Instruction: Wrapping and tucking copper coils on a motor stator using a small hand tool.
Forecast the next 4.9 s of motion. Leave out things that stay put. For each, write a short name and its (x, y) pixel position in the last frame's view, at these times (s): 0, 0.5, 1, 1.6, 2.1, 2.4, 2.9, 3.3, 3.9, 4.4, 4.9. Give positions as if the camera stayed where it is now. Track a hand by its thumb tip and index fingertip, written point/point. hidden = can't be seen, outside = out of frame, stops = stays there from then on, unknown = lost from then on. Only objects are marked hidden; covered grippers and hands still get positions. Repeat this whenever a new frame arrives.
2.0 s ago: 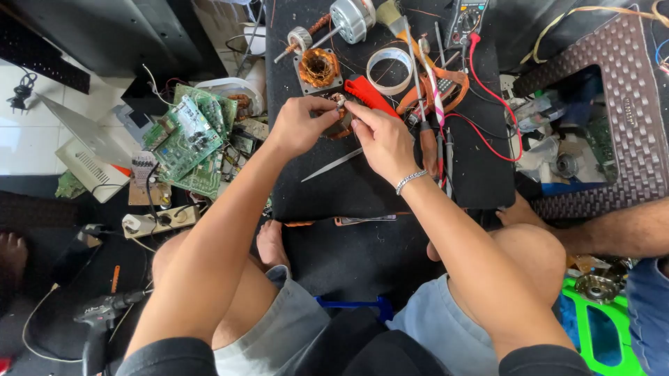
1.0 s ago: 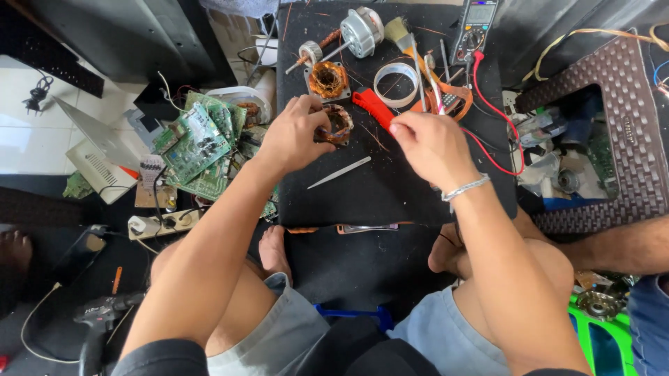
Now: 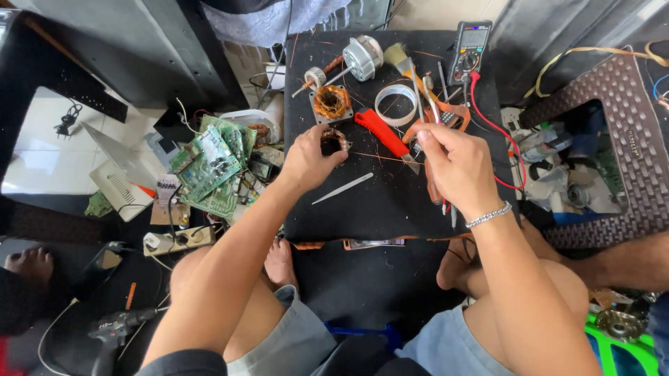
small copper-wound motor stator: (332, 143) (334, 149) (335, 150) (328, 158) (325, 140) (325, 144) (327, 146) (320, 144) (328, 132) (338, 135) (332, 135)
thin copper wire strand: (380, 158) (385, 167) (382, 172) (349, 183) (345, 167) (346, 168) (348, 161) (345, 159) (358, 127) (358, 146) (366, 132)
left hand: (348, 156)/(326, 128) (347, 157)/(340, 144) (339, 162)/(338, 159) (342, 170)/(317, 140) (333, 150)/(312, 122) (328, 141)/(307, 121) (344, 162)/(317, 127) (331, 149)/(312, 124) (324, 134)/(316, 105) (341, 147)/(332, 112) (324, 114)/(322, 117)
right hand: (425, 136)/(414, 129) (427, 134)/(416, 133) (411, 144)/(413, 147) (366, 176)/(366, 181) (359, 157)/(359, 163) (358, 154)/(358, 161) (361, 154)/(361, 158) (359, 149)/(358, 151) (371, 131)/(372, 128) (366, 137)/(371, 141) (381, 124)/(382, 129)

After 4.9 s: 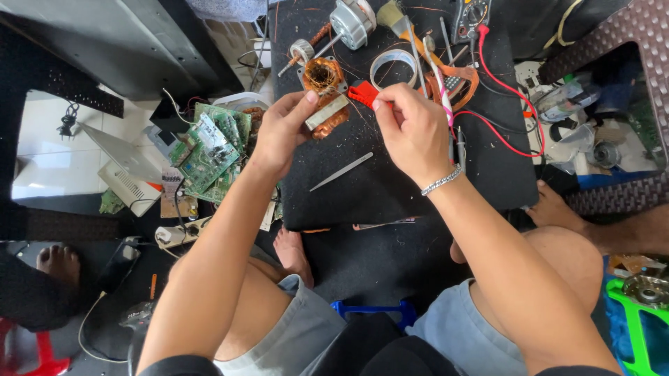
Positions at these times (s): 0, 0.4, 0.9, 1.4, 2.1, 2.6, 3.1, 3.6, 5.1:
small copper-wound motor stator: (326, 115) (312, 114) (325, 132) (330, 133) (334, 129) (338, 130) (338, 131) (340, 138) (343, 146)
thin copper wire strand: (361, 110) (357, 105) (368, 93) (353, 144) (351, 144) (355, 150) (356, 151) (357, 148) hidden
left hand: (314, 92)/(315, 95) (289, 79)/(322, 99) (312, 93)/(333, 111) (320, 103)/(345, 109) (330, 104)/(337, 103) (339, 111)/(338, 103) (344, 118)/(338, 104) (357, 143)/(333, 128) (341, 131)/(338, 137)
right hand: (377, 99)/(378, 104) (382, 104)/(380, 105) (402, 90)/(397, 89) (365, 125)/(362, 123) (357, 133)/(364, 140) (360, 135)/(367, 146) (361, 139)/(366, 149) (356, 151)/(357, 155) (363, 142)/(355, 119)

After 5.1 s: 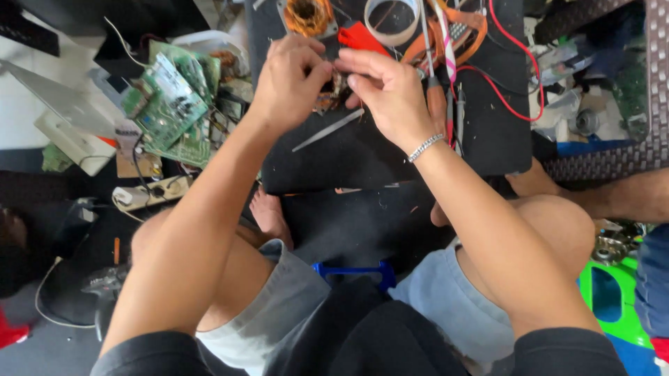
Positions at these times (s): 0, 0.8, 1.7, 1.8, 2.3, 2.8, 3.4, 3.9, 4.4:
small copper-wound motor stator: (328, 87) (322, 88) (314, 85) (314, 81) (323, 89) (322, 91) (324, 82) stops
thin copper wire strand: hidden (349, 83) (372, 38) (366, 50) (348, 90) (361, 73) (383, 46) (356, 43) (344, 52)
left hand: (325, 68)/(322, 77) (318, 90)/(326, 67) (344, 76)/(341, 74) (343, 73)/(339, 71) (341, 111)/(326, 51) (337, 116)/(326, 62) (365, 65)/(371, 62) (308, 54)/(315, 62) (315, 49)/(319, 63)
right hand: (353, 83)/(343, 52) (370, 77)/(373, 21) (407, 41)/outside (375, 78)/(362, 41) (354, 76)/(353, 104) (342, 74)/(350, 104) (418, 31)/(392, 21) (419, 17)/(404, 3) (366, 61)/(364, 55)

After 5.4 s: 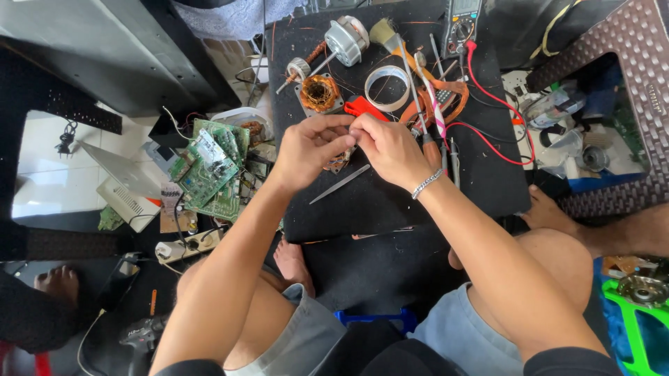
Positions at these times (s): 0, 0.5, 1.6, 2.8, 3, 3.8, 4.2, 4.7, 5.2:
left hand: (354, 144)/(350, 122) (341, 135)/(336, 127) (322, 147)/(319, 148) (322, 145)/(318, 148) (322, 146)/(318, 149) (330, 144)/(326, 144) stops
right hand: (353, 131)/(356, 137) (358, 136)/(357, 140) (364, 141)/(365, 142) (362, 142)/(364, 142) (362, 142)/(363, 140) (362, 144)/(356, 139) stops

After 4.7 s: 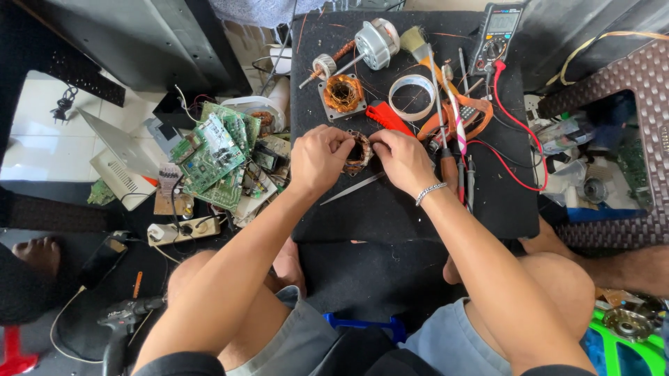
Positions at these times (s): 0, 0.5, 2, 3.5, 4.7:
left hand: (352, 144)/(347, 142) (353, 148)/(346, 147) (350, 139)/(350, 135) (342, 152)/(336, 154) (344, 154)/(344, 157)

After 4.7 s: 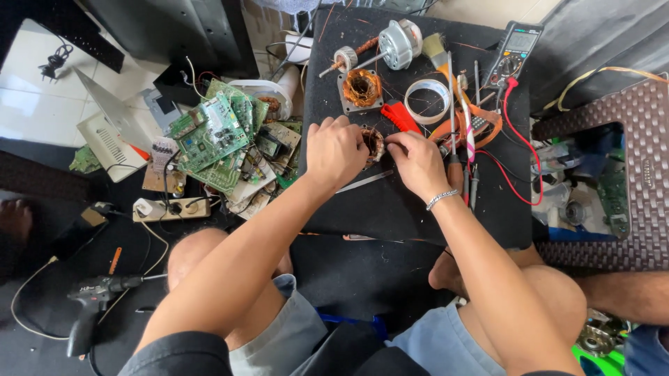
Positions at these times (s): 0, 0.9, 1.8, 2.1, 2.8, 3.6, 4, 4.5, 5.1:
left hand: (357, 143)/(357, 146) (363, 143)/(358, 147) (376, 147)/(372, 143) (367, 140)/(362, 140) (355, 141)/(351, 137) (358, 145)/(355, 138) stops

